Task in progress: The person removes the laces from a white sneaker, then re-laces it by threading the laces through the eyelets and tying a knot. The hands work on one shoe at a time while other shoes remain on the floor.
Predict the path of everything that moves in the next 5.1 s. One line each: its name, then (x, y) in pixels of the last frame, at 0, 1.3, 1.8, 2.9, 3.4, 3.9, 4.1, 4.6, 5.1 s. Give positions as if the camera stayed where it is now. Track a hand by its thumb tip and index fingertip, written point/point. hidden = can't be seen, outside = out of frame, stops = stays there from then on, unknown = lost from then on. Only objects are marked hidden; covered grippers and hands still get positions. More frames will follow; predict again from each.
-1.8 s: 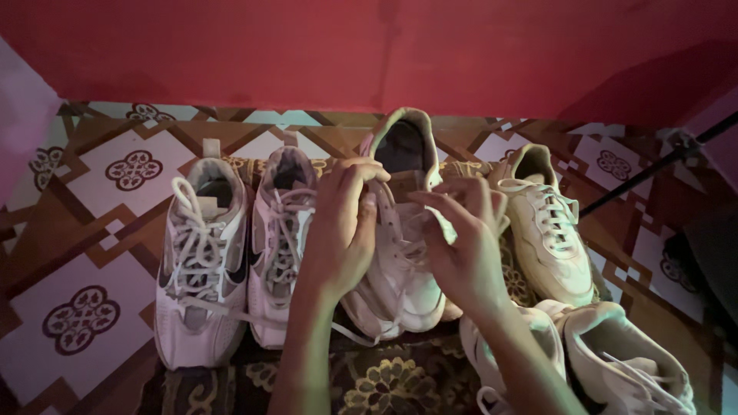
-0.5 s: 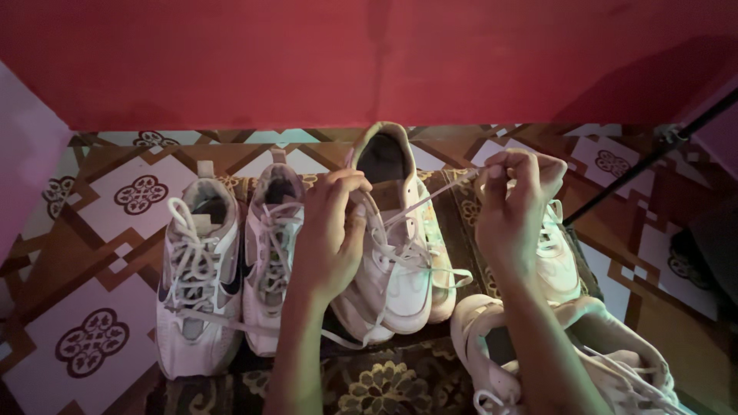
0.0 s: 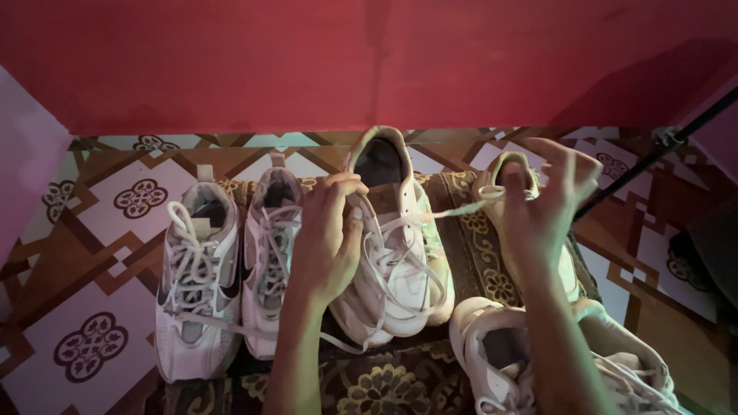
white shoelace: (406, 236) (398, 230) (400, 241) (414, 227) (442, 220) (419, 229) (411, 238) (396, 249) (393, 246)
left hand: (356, 212)/(362, 190) (354, 211)/(360, 191) (363, 219)/(364, 188) (381, 240)/(382, 225) (373, 234)/(374, 225) (373, 236)/(374, 226) (376, 229)/(371, 220) (355, 214)/(368, 177) (369, 203)/(380, 187)
right hand: (514, 172)/(522, 157) (520, 158)/(522, 161) (452, 196)/(444, 194) (499, 169)/(478, 182) (707, 156)/(653, 179) (548, 188)/(529, 172) (546, 182)/(524, 161) (402, 235)/(400, 212) (410, 234)/(410, 219)

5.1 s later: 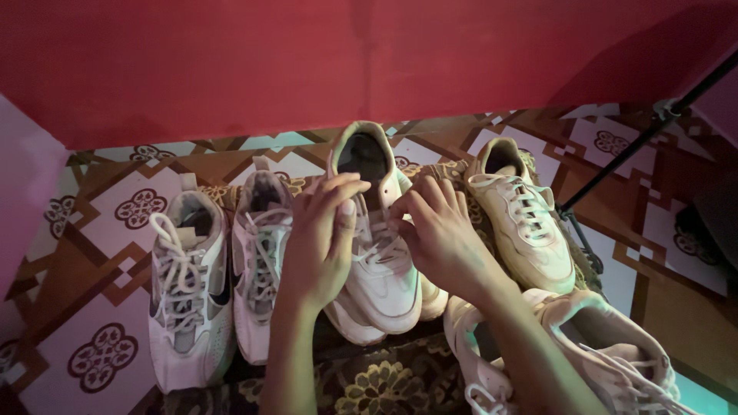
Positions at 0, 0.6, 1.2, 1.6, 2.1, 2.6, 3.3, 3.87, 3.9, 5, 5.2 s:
white shoelace: (382, 242) (393, 228) (390, 230) (389, 230) (392, 233) (385, 242) (385, 244) (388, 242) (388, 242) (383, 239) (382, 240)
left hand: (352, 200)/(363, 183) (346, 202)/(358, 191) (366, 209)/(358, 193) (365, 210)/(355, 194) (366, 210)/(358, 189) (359, 222)/(364, 189) (360, 252)/(365, 190) (381, 238)/(357, 183) (383, 236)/(355, 182) (377, 245)/(370, 219) (380, 248)/(374, 216)
right hand: (399, 229)/(398, 214) (458, 179)/(465, 172) (440, 192)/(439, 187) (430, 194)/(433, 174) (425, 206)/(424, 196) (403, 241)/(404, 228) (399, 233)/(402, 215) (398, 237)/(394, 225) (397, 236)/(392, 224) (393, 229)/(389, 209) (388, 232)/(390, 211)

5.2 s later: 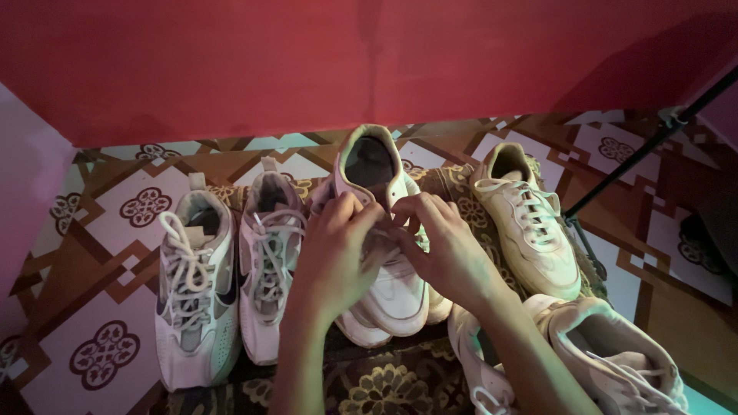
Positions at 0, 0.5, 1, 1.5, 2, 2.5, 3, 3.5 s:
left hand: (386, 247)/(381, 216) (373, 241)/(362, 229) (383, 244)/(377, 229) (387, 254)/(387, 238) (385, 258)/(377, 248) (378, 274)/(372, 259) (376, 269)/(374, 251) (381, 265)/(367, 276)
right hand: (394, 232)/(397, 212) (398, 240)/(392, 218) (394, 242)/(398, 211) (399, 236)/(408, 212) (399, 257)/(382, 238) (403, 235)/(406, 219) (406, 230)/(403, 213) (386, 357)/(345, 321)

